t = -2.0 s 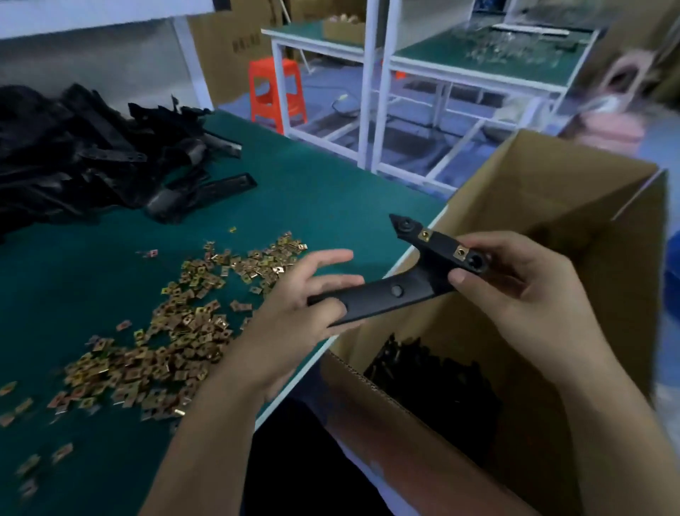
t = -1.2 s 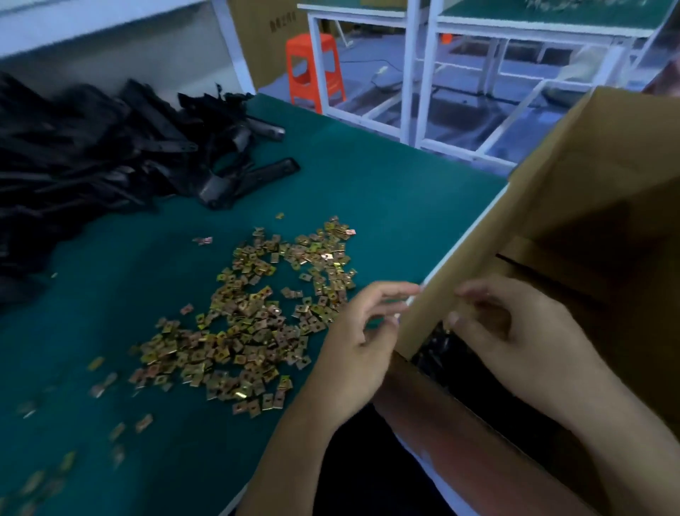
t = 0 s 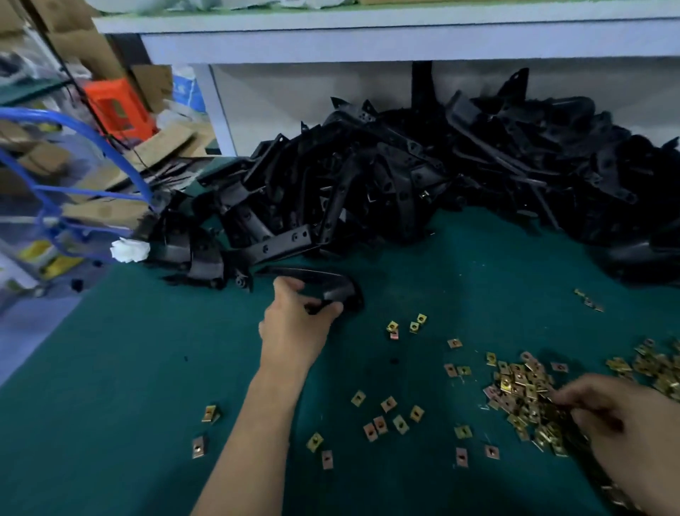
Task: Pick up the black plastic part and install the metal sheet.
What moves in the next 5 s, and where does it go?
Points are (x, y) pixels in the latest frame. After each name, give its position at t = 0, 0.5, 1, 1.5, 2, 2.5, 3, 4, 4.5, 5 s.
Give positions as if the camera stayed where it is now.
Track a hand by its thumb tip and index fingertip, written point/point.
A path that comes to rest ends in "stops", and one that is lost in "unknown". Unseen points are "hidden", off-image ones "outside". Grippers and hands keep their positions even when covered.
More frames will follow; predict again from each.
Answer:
black angled plastic bracket: (327, 286) (389, 296) (423, 346) (466, 292) (451, 322) (443, 336) (459, 331) (470, 344) stops
small brass metal clip: hidden hidden (596, 372) (563, 329) (520, 298) (503, 309) (496, 313) (487, 325) (483, 328) (481, 316)
left hand: (339, 296)/(303, 284) (383, 316)/(379, 312) (395, 265)/(396, 285) (470, 305)/(490, 281) (482, 327)/(473, 285) (444, 317)/(453, 279) (460, 317)/(469, 293) (485, 324)/(489, 280) (483, 329)/(486, 286) (486, 318)/(476, 283)
right hand: (584, 451)/(549, 412) (559, 381)/(555, 383) (591, 378)/(583, 367) (554, 348)/(554, 316) (526, 301)/(500, 293) (505, 315)/(488, 303) (504, 321)/(491, 310) (491, 329)/(483, 318) (496, 335)/(482, 324) (482, 323)/(486, 331)

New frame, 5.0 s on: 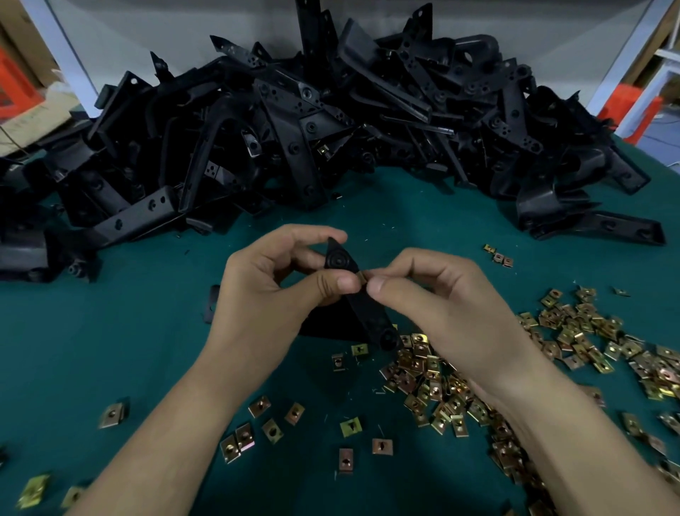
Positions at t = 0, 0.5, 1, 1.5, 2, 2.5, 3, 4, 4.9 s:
black angled plastic bracket: (345, 314) (348, 262) (267, 260) (294, 264) (290, 263) (299, 270) (295, 270) (297, 272) (306, 277)
small brass metal clip: (361, 279) (374, 228) (324, 216) (348, 235) (341, 228) (355, 238) (348, 232) (351, 235) (362, 247)
small brass metal clip: hidden hidden hidden hidden (383, 277) (374, 280) (373, 280) (374, 284) (361, 295)
left hand: (361, 279)/(352, 237) (350, 258)/(299, 198) (329, 250)/(327, 243) (339, 262)/(349, 251) (338, 260)/(341, 263) (349, 275)/(365, 267) (346, 275)/(362, 260) (350, 278)/(363, 265) (359, 288)/(366, 269)
right hand: (363, 288)/(368, 298) (377, 281)/(367, 264) (404, 297)/(372, 258) (391, 287)/(387, 279) (397, 277)/(372, 270) (386, 285)/(372, 271) (389, 280)/(375, 263) (389, 282)/(380, 264) (376, 293)/(375, 274)

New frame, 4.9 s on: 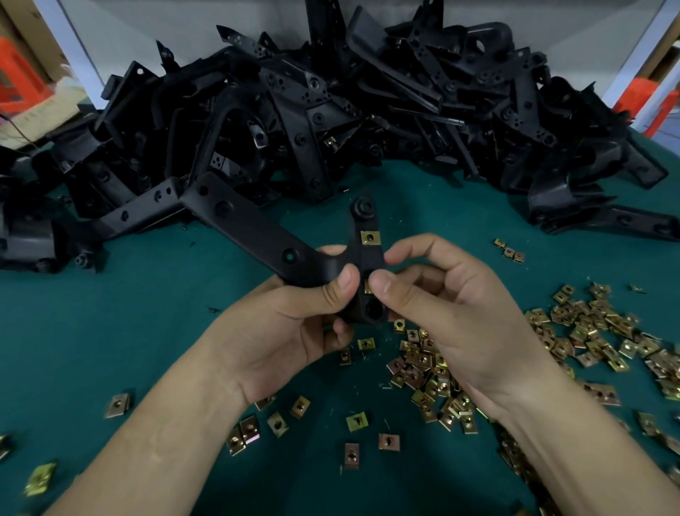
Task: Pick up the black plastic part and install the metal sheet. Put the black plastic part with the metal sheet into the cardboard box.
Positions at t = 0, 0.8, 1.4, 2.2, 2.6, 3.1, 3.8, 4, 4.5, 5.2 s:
black angled plastic bracket: (312, 267) (335, 246) (598, 322) hidden hidden hidden hidden hidden hidden hidden
black angled plastic bracket: (135, 212) (135, 212) (135, 212) (135, 212) (135, 212) (135, 212) (145, 204) (131, 216) (137, 102) (413, 234)
small brass metal clip: (370, 237) (401, 221) outside hidden hidden hidden hidden hidden hidden hidden
left hand: (366, 279)/(374, 261) (356, 252)/(356, 232) (553, 298)/(589, 292) unknown
right hand: (384, 284)/(383, 265) (388, 271)/(401, 218) outside unknown

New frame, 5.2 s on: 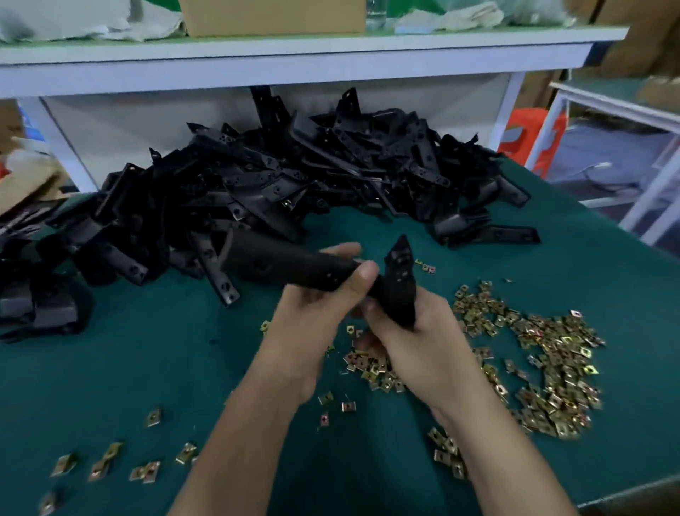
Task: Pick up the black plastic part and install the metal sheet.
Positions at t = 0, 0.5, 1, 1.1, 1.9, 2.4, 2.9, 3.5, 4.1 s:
black angled plastic bracket: (335, 272) (322, 283) (322, 295) (319, 293) (299, 288) (298, 289) (299, 291) stops
small brass metal clip: hidden hidden (470, 326) (470, 320) (384, 289) (355, 286) (351, 280) (349, 279) (342, 280)
left hand: (368, 267)/(365, 262) (353, 285)/(349, 280) (358, 297)/(340, 294) (354, 294)/(335, 291) (330, 280)/(315, 283) (328, 278)/(313, 282) (327, 280)/(312, 282) (327, 277)/(318, 286) (327, 280)/(306, 299)
right hand: (367, 293)/(356, 296) (481, 339)/(488, 309) (472, 336)/(465, 324) (466, 334)/(460, 318) (381, 297)/(372, 287) (356, 294)/(354, 290) (356, 288)/(347, 283) (353, 285)/(345, 273) (350, 286)/(341, 277)

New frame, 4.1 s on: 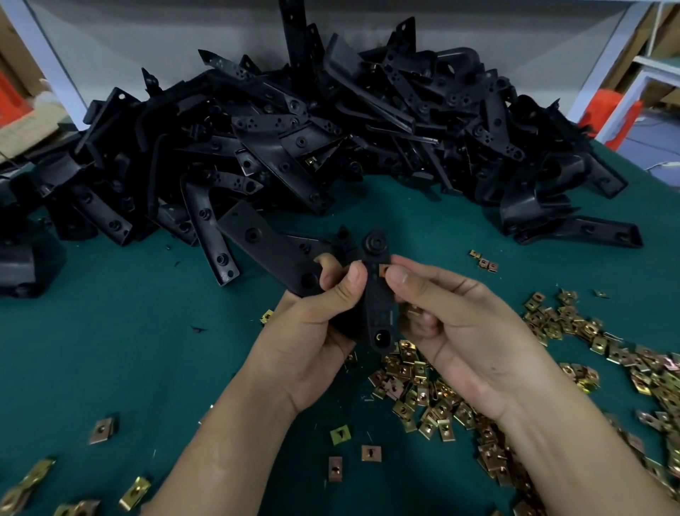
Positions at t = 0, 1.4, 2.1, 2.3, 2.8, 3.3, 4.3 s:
small brass metal clip: (385, 270) (362, 247) (359, 247) (360, 247) (364, 250) (375, 259) (369, 256)
small brass metal clip: hidden (390, 287) (397, 278) (390, 285) (383, 293) (388, 304) (376, 296)
left hand: (362, 269)/(326, 292) (347, 257)/(335, 244) (346, 260)/(332, 246) (345, 260)/(332, 248) (348, 266)/(319, 285) (359, 272)/(325, 289) (361, 273)/(317, 290)
right hand: (398, 282)/(381, 266) (398, 290)/(371, 278) (402, 283)/(381, 261) (397, 285)/(377, 271) (392, 304)/(378, 294) (402, 316)/(392, 272) (356, 302)/(358, 300)

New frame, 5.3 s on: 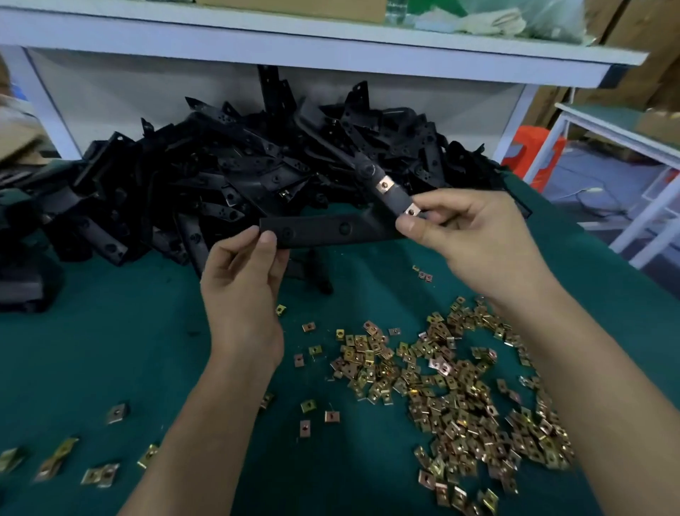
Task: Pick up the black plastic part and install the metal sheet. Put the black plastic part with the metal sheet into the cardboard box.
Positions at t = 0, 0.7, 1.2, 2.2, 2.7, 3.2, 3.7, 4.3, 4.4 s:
black angled plastic bracket: (359, 227) outside outside hidden hidden hidden hidden hidden hidden
black angled plastic bracket: (192, 236) (192, 236) (192, 236) (192, 236) (168, 237) (168, 208) (232, 301) (265, 336) (267, 338)
small brass metal clip: (385, 184) outside hidden hidden hidden hidden hidden hidden hidden
small brass metal clip: hidden hidden hidden (465, 419) (421, 347) (337, 246) (325, 250) (309, 287) (309, 287)
left hand: (268, 239)/(264, 236) outside outside (238, 292)/(194, 275) (201, 256)/(206, 252) (187, 224)/(248, 215) (259, 260)/(304, 260) (318, 326)/(308, 312) (318, 328)/(308, 315)
right hand: (394, 218)/(399, 202) outside outside (469, 439)/(467, 422) (419, 364)/(407, 354) (343, 249)/(337, 242) (324, 255)/(315, 236) (314, 286)/(305, 280) (313, 287)/(305, 281)

